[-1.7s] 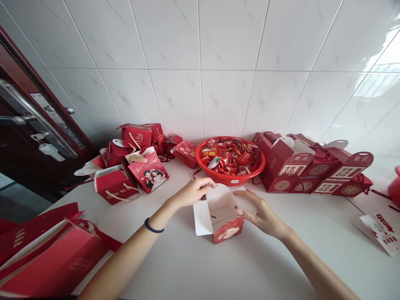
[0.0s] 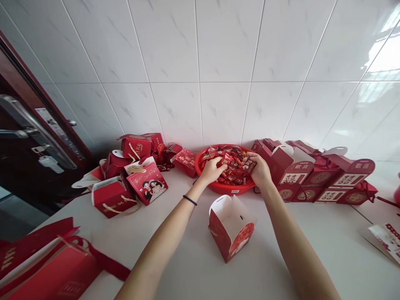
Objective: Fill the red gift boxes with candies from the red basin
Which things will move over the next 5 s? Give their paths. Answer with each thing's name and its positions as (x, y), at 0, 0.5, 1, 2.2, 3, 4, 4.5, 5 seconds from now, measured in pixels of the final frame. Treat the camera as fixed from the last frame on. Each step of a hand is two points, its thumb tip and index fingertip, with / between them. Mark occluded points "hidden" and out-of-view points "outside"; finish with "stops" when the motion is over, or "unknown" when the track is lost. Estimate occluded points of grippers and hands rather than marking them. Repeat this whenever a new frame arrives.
handful of wrapped candies: (224, 162) (224, 167) (229, 166) (218, 161) (221, 165) (217, 173) (216, 191) (222, 223)
red and gold candy packet: hidden hidden hidden hidden (230, 169) (242, 177) (242, 191) (241, 184)
left hand: (226, 165)/(227, 160) (226, 160)/(227, 162) (234, 161)/(231, 163) (223, 164)/(221, 150) (220, 157)/(220, 157) (226, 176)/(226, 157) (219, 202)/(225, 188) (220, 186)/(228, 178)
right hand: (247, 155)/(248, 154) (223, 165)/(215, 164) (230, 158)/(227, 151) (239, 170)/(242, 162) (232, 172)/(226, 168) (244, 172)/(243, 167) (236, 189)/(239, 189) (238, 177)/(240, 177)

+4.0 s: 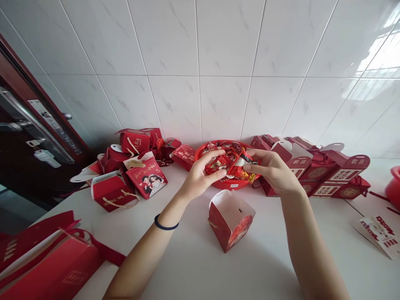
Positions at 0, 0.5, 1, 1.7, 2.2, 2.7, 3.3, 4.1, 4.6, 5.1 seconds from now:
handful of wrapped candies: (219, 166) (216, 184) (222, 215) stops
red and gold candy packet: (242, 171) (241, 185) (241, 178) (242, 178) (233, 182) (236, 181) (234, 178) (232, 171) (223, 203) (226, 210)
left hand: (226, 170)/(226, 152) (219, 196)/(224, 183) (220, 181)/(227, 173) (222, 209)/(232, 199) (229, 181)/(232, 169) (229, 179)/(230, 179) (231, 172)/(225, 182) (226, 181)/(223, 181) (203, 221)/(214, 203) (202, 224)/(216, 196)
right hand: (244, 167)/(243, 162) (236, 182)/(238, 183) (238, 171)/(240, 171) (242, 176)/(236, 167) (234, 182)/(234, 173) (236, 171)/(235, 172) (236, 160)/(237, 162) (235, 166)/(237, 166) (229, 192)/(226, 194) (231, 198)/(226, 204)

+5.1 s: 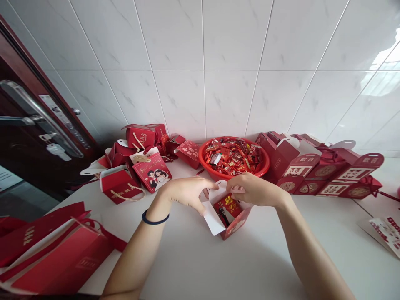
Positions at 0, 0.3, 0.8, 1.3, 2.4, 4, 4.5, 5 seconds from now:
red gift box with round floral print: (229, 213) (223, 202) (220, 205) (220, 207) (225, 214) hidden hidden (397, 171)
handful of wrapped candies: (223, 216) (217, 206) hidden hidden hidden hidden hidden hidden
red and gold candy packet: (229, 205) (223, 196) (221, 197) hidden hidden hidden hidden hidden
left hand: (206, 218)/(220, 191) (203, 207)/(213, 186) (209, 200)/(211, 190) (215, 203)/(213, 196) (226, 205)/(221, 203) (265, 242)/(269, 248) (265, 244)/(271, 249) (265, 246)/(271, 247)
right hand: (235, 194)/(230, 199) (237, 191)/(231, 186) (230, 198)/(234, 193) unknown

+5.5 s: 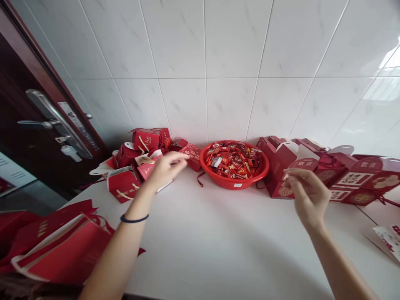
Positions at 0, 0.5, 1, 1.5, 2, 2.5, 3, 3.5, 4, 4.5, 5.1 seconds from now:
red gift box with gold rope handle: (124, 184) (124, 186) (123, 201) (233, 212) (230, 209) (225, 208) (226, 204) (227, 209) (231, 207) (234, 208) (232, 211)
small red cube box with gold seal: hidden hidden hidden hidden hidden hidden hidden hidden (210, 149) (210, 149) (229, 159)
red box with gold wreath and ribbon: hidden hidden hidden hidden hidden hidden hidden (115, 248) (207, 248) (212, 235) (201, 254)
left hand: (185, 161)/(188, 158) (132, 172)/(128, 172) (121, 178)/(125, 182) (214, 203)/(219, 210) (219, 211)/(225, 196) (218, 206)/(220, 194) (214, 171)/(214, 169) (231, 187)/(231, 170) (233, 185)/(235, 180) (238, 195)/(241, 195) (234, 199)/(236, 197)
right hand: (290, 176)/(287, 174) (256, 193)/(252, 194) (250, 198)/(247, 199) (251, 196)/(248, 183) (248, 210)/(242, 188) (239, 219)/(237, 192) (253, 195)/(249, 187) (253, 193)/(252, 182) outside/(179, 295) (189, 274)/(194, 274) (223, 166)/(241, 143)

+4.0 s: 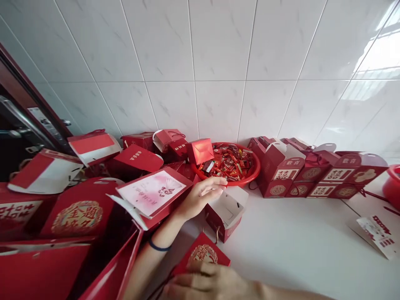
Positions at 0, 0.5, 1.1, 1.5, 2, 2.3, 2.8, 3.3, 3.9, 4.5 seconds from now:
red gift box with gold rope handle: (225, 212) (228, 212) (226, 216) (227, 213) (227, 213) (228, 213) (228, 213) (228, 216) (237, 216) (234, 218)
small red cube box with gold seal: (201, 152) (201, 152) (220, 162) (207, 139) (190, 144) stops
red gift box with pink illustrated front: (152, 194) (152, 194) (152, 194) (152, 194) (152, 194) (161, 186) (182, 181) (182, 181) (159, 224) (169, 217)
red box with gold wreath and ribbon: (201, 257) (205, 243) (190, 269) stops
flat red box with gold pattern: hidden hidden (161, 172) (161, 172) (161, 172) (161, 172) (153, 150) (172, 163) (171, 168) (171, 168)
left hand: (225, 189)/(228, 183) (231, 199)/(234, 198) (227, 203)/(229, 201) (226, 208)/(229, 207) unknown
right hand: outside (182, 288)/(188, 287) (215, 170)/(232, 146) (201, 142)/(217, 132) outside/(87, 248) (141, 235)/(137, 221) (184, 140)/(179, 140) (181, 176)/(184, 161) (173, 237)/(157, 185) (183, 202)/(180, 196)

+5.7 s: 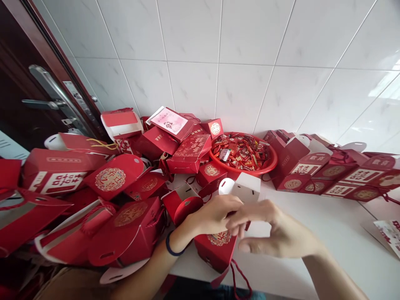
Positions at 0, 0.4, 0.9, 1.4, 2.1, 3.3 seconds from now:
red gift box with gold rope handle: (241, 197) (235, 192) (232, 188) (169, 173) (105, 158) (100, 151)
red box with gold wreath and ribbon: (217, 246) (217, 246) (224, 240) (254, 201) (197, 112) (197, 112)
flat red box with gold pattern: (191, 151) (191, 151) (191, 151) (191, 151) (191, 151) (188, 162)
left hand: (241, 218)/(244, 224) (235, 193)/(243, 191) (227, 206)/(239, 200) unknown
right hand: (236, 243)/(226, 230) (228, 269)/(229, 229) (221, 255)/(225, 217) (260, 208)/(258, 184) (195, 134)/(203, 134) (190, 186)/(181, 171)

